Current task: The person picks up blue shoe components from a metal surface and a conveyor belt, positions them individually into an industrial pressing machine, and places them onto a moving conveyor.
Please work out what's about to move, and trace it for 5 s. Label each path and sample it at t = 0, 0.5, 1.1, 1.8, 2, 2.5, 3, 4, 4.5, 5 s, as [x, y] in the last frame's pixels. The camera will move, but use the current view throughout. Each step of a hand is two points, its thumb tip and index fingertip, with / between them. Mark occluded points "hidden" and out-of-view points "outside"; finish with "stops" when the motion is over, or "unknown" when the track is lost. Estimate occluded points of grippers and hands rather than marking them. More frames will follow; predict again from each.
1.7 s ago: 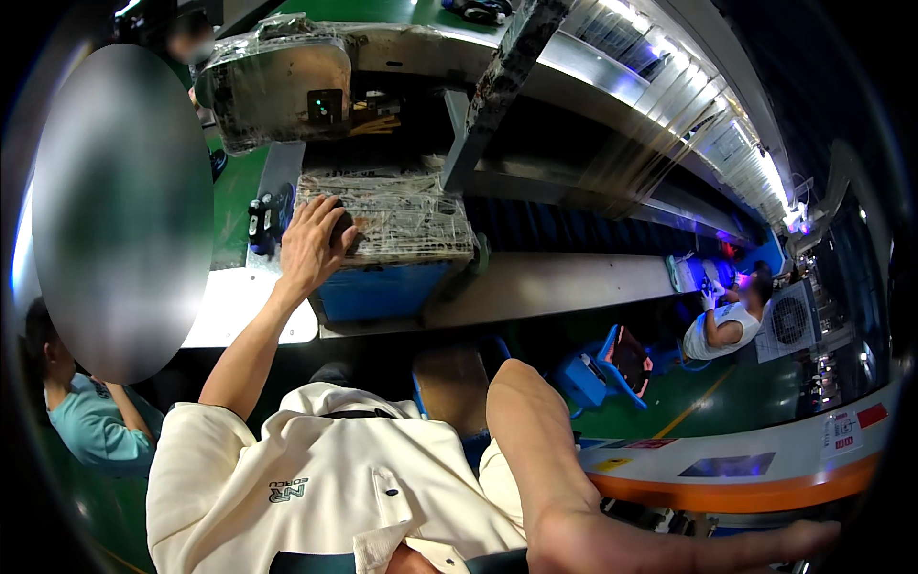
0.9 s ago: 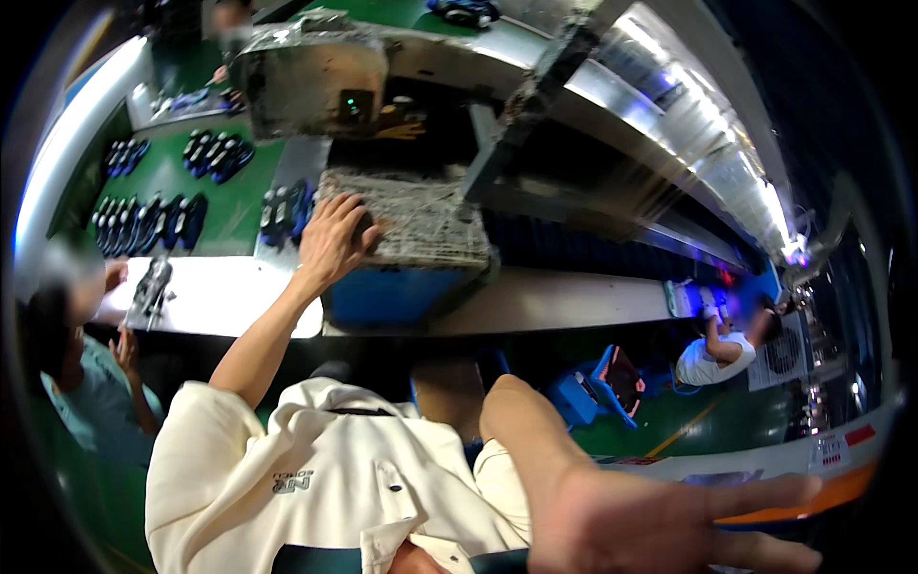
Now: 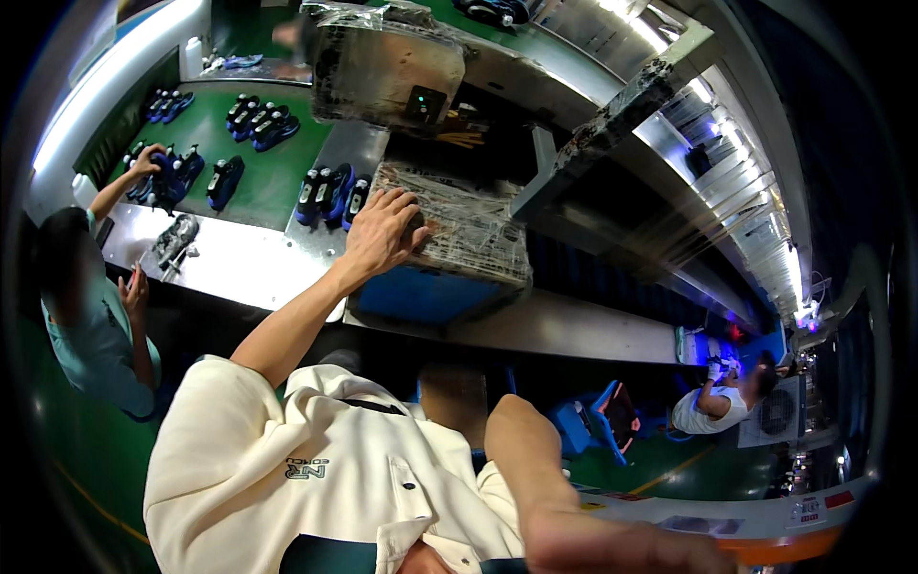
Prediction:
black and blue sneaker on a last: [492, 10] [492, 10] [492, 10] [492, 10] outside outside outside [466, 187] [491, 185] [435, 541]
left hand: [423, 228]/[413, 206] [425, 229]/[416, 207] [425, 245]/[431, 221] [422, 236]/[439, 227] [418, 252]/[436, 238] [414, 260]/[433, 243] [415, 218]/[432, 187] [403, 243]/[433, 218] [422, 189]/[449, 170] [438, 507]/[444, 517]

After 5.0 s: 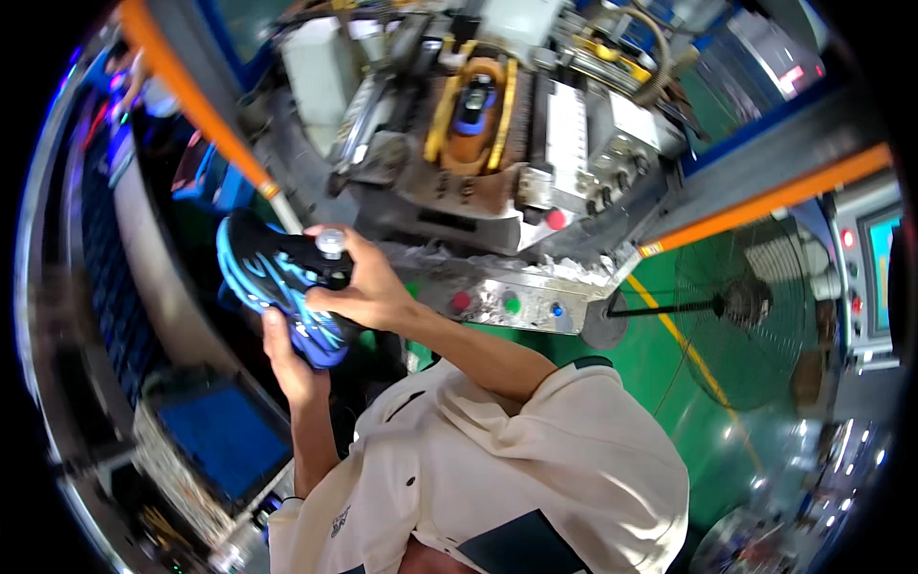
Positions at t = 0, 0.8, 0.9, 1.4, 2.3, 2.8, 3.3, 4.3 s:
black and blue sneaker on a last: [284, 287] [579, 140] [574, 132] [478, 116] [492, 94] [492, 94] [492, 94] hidden
black and blue sneaker on a last: [475, 103] [475, 102] [476, 99] [302, 207] [338, 262] [399, 255] [329, 352] outside
left hand: [264, 311]/[283, 283] [479, 113]/[464, 112] [478, 113]/[469, 116] [267, 289]/[264, 284] [291, 325]/[302, 325] [342, 321]/[343, 327] [317, 410]/[319, 400] [352, 558]/[360, 559]
right hand: [309, 301]/[310, 232] [590, 139]/[611, 133] [584, 126]/[603, 122] [475, 103]/[498, 92] [377, 259]/[373, 244] [401, 308]/[383, 263] [629, 410]/[481, 548] outside

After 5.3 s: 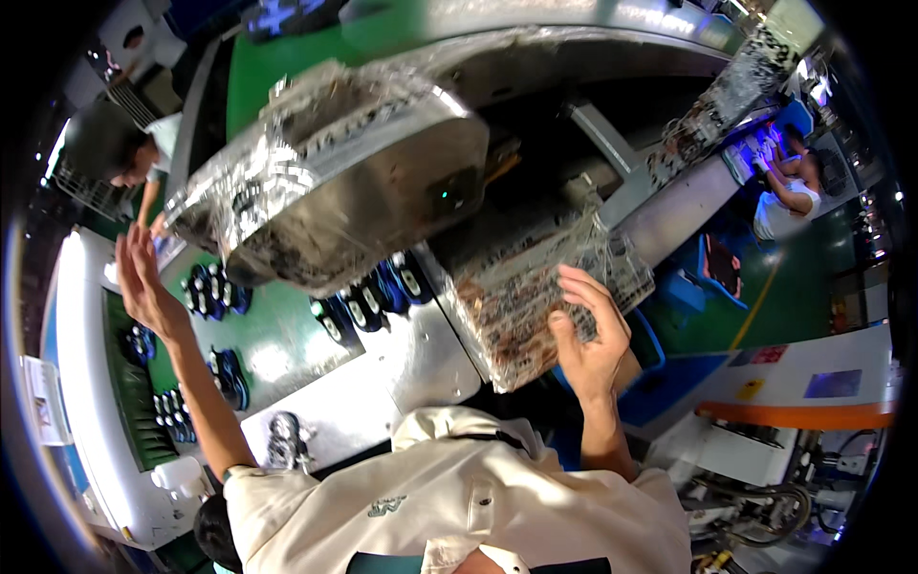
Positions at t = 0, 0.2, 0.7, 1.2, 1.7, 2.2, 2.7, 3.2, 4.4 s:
black and blue sneaker on a last: [287, 14] [287, 14] [265, 17] [340, 35] [544, 266] [556, 264] [545, 230] [549, 231] [538, 215]
left hand: [150, 246]/[138, 228] [231, 44]/[208, 16] [278, 15]/[254, 7] outside [564, 243]/[547, 216] [560, 303]/[549, 254] outside/[724, 540] outside outside
right hand: [559, 316]/[569, 284] [587, 296]/[594, 282] [579, 301]/[585, 297] [590, 311]/[628, 258] [588, 310]/[624, 268] [592, 285]/[614, 225] [576, 251]/[600, 230] [572, 265]/[606, 228] [568, 255]/[593, 230]

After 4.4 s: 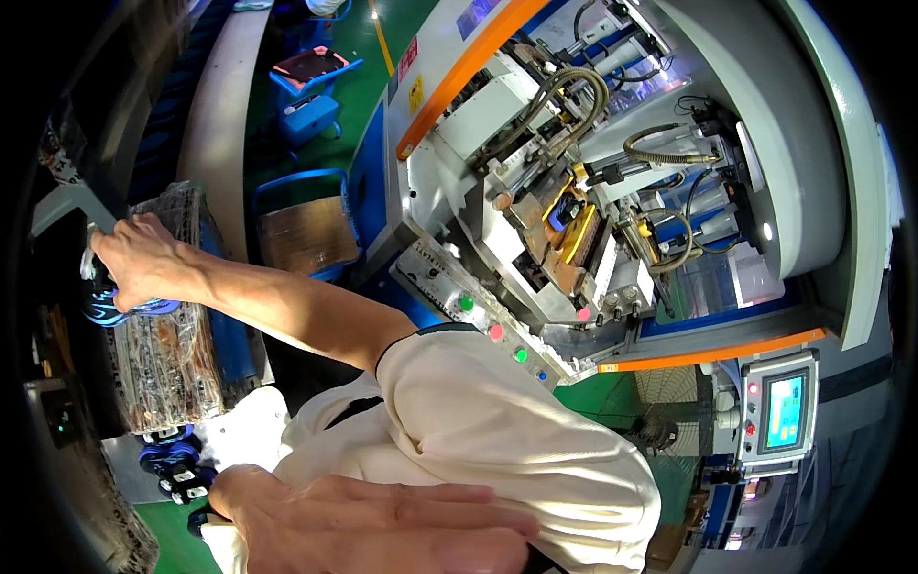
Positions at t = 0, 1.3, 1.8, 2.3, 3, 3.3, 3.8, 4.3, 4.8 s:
black and blue sneaker on a last: [115, 291] [122, 294] [124, 300] [125, 296] [131, 315] [132, 315] [184, 264] [574, 256] [617, 338]
left hand: outside/[495, 495] outside/[421, 572] outside/[341, 539] [368, 572]/[351, 547] outside/[397, 511] outside/[313, 501] [146, 441]/[120, 352] [538, 284]/[539, 260] [559, 228]/[545, 206]
right hand: [133, 294]/[122, 252] [122, 293]/[120, 263] [121, 299]/[115, 263] [124, 296]/[117, 260] [116, 270]/[101, 242] [110, 276]/[97, 252] [191, 298]/[186, 223] [560, 280]/[577, 265] [622, 342]/[632, 348]

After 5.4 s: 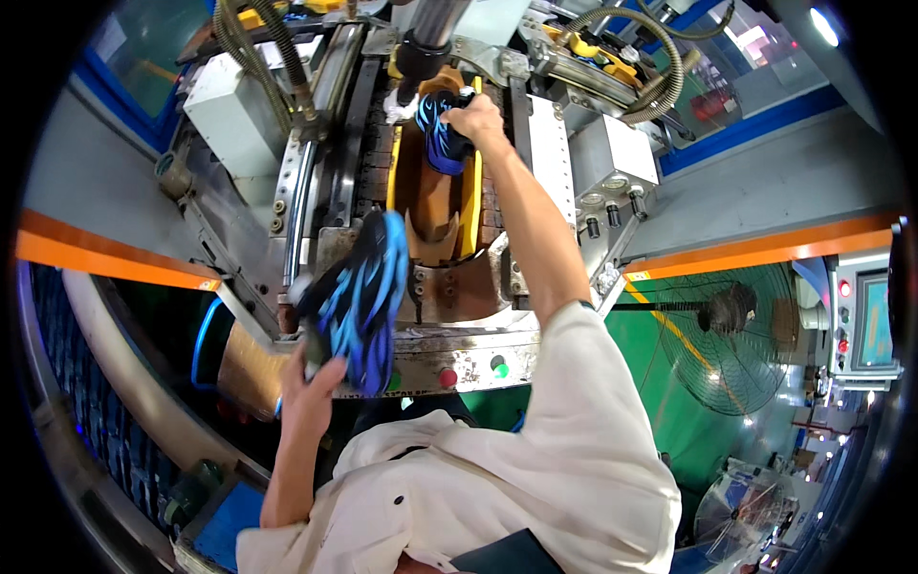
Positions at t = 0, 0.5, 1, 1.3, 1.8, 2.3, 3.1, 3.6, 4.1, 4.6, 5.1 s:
black and blue sneaker on a last: [445, 129] [432, 128] [442, 154] hidden hidden hidden hidden hidden hidden hidden hidden
black and blue sneaker on a last: [356, 304] [292, 467] [354, 539] outside outside outside hidden hidden hidden hidden hidden
black and blue sneaker on a last: hidden hidden hidden hidden hidden hidden hidden outside [509, 307] [612, 298] [442, 130]
black and blue sneaker on a last: hidden hidden hidden hidden hidden hidden hidden hidden [491, 181] [435, 121] [312, 331]
left hand: [333, 362]/[318, 337] [321, 504]/[308, 498] [374, 540]/[369, 529] outside/[383, 572] outside outside outside outside/[207, 547] [450, 370]/[435, 323] [447, 138]/[417, 130] [292, 384]/[289, 347]
right hand: [447, 118]/[472, 110] [409, 137]/[426, 103] [346, 345]/[333, 341] [257, 405]/[243, 399] unknown

